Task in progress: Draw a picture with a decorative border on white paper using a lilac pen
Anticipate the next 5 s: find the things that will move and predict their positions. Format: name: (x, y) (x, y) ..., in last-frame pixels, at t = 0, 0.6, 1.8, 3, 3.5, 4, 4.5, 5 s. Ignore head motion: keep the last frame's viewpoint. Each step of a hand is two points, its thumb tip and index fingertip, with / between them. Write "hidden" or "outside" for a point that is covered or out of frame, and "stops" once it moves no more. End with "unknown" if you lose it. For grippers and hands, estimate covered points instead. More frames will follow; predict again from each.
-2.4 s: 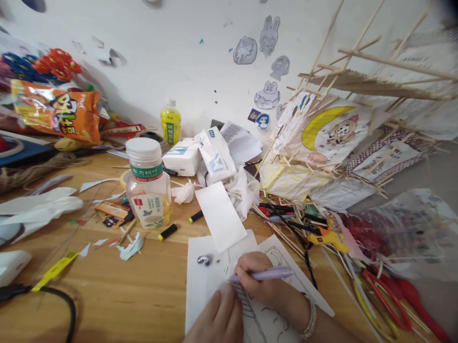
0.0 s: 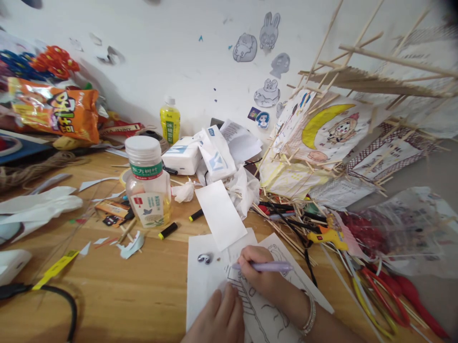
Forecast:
lilac pen: (263, 267) (263, 264) (282, 263) (275, 289) (298, 258) (271, 239) (268, 246) (266, 246)
white paper with decorative border drawing: (266, 303) (266, 303) hidden (218, 280) (212, 285) (208, 292) (208, 296) (207, 298)
right hand: (241, 259)/(250, 272) (241, 256)/(251, 269) (268, 252)/(265, 253) (257, 278)/(260, 259) (272, 245)/(263, 246) (250, 242)/(257, 253) (247, 246)/(254, 258) (246, 247)/(253, 257)

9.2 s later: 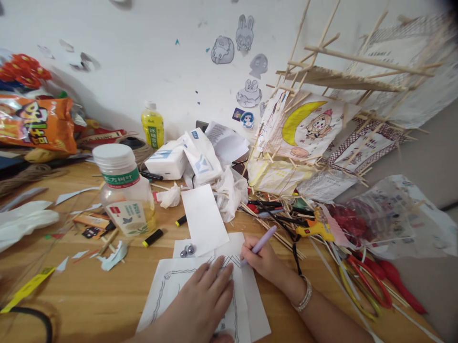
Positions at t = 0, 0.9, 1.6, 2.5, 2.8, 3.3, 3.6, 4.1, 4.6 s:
right hand: (242, 251)/(250, 259) (233, 247)/(244, 260) (233, 247)/(243, 259) (235, 248)/(245, 257) (239, 246)/(247, 258) (237, 251)/(246, 262) stops

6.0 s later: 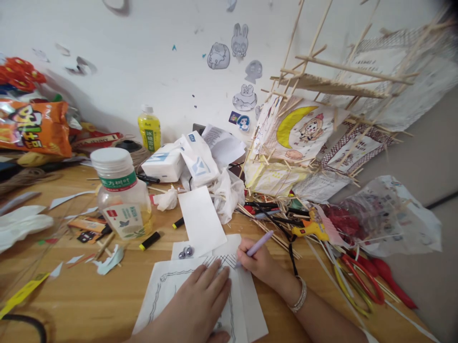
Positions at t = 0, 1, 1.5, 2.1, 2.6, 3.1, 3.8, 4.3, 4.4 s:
white paper with decorative border drawing: (190, 306) (195, 294) (196, 294) (196, 296) (194, 299) (194, 301) stops
left hand: (218, 333)/(233, 285) (214, 302)/(232, 286) (215, 303)/(232, 289) (214, 306)/(232, 290) (215, 318)/(234, 289) (214, 336)/(233, 290) outside/(235, 290) outside/(235, 295) (216, 340)/(234, 287)
right hand: (238, 254)/(248, 261) (238, 243)/(238, 243) (231, 249)/(239, 260) (231, 250)/(240, 260) (231, 250)/(239, 262) (231, 250)/(240, 262) (233, 251)/(241, 262) (234, 250)/(243, 261) (235, 245)/(236, 253)

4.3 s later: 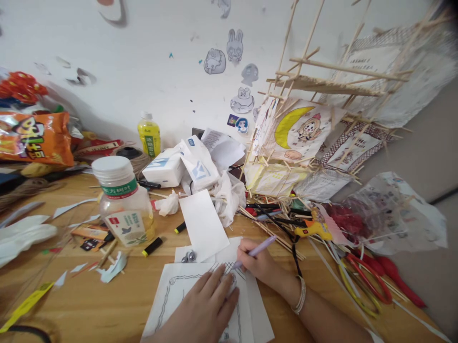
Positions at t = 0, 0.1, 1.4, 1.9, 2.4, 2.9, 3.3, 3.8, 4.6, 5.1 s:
left hand: outside/(239, 299) outside/(238, 291) outside/(237, 289) outside/(237, 289) outside/(236, 289) (220, 342)/(236, 288) stops
right hand: (237, 253)/(246, 264) (238, 248)/(239, 256) (236, 253)/(246, 262) (237, 251)/(248, 262) (237, 254)/(247, 264) (238, 254)/(250, 262) stops

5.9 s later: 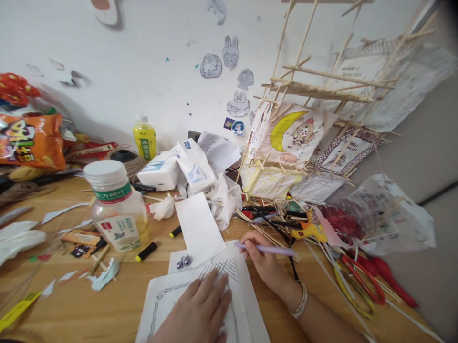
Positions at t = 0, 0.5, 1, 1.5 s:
lilac pen: (265, 249) (254, 262) (253, 265) (254, 267)
right hand: (244, 242)/(243, 249) (232, 260)/(243, 271) stops

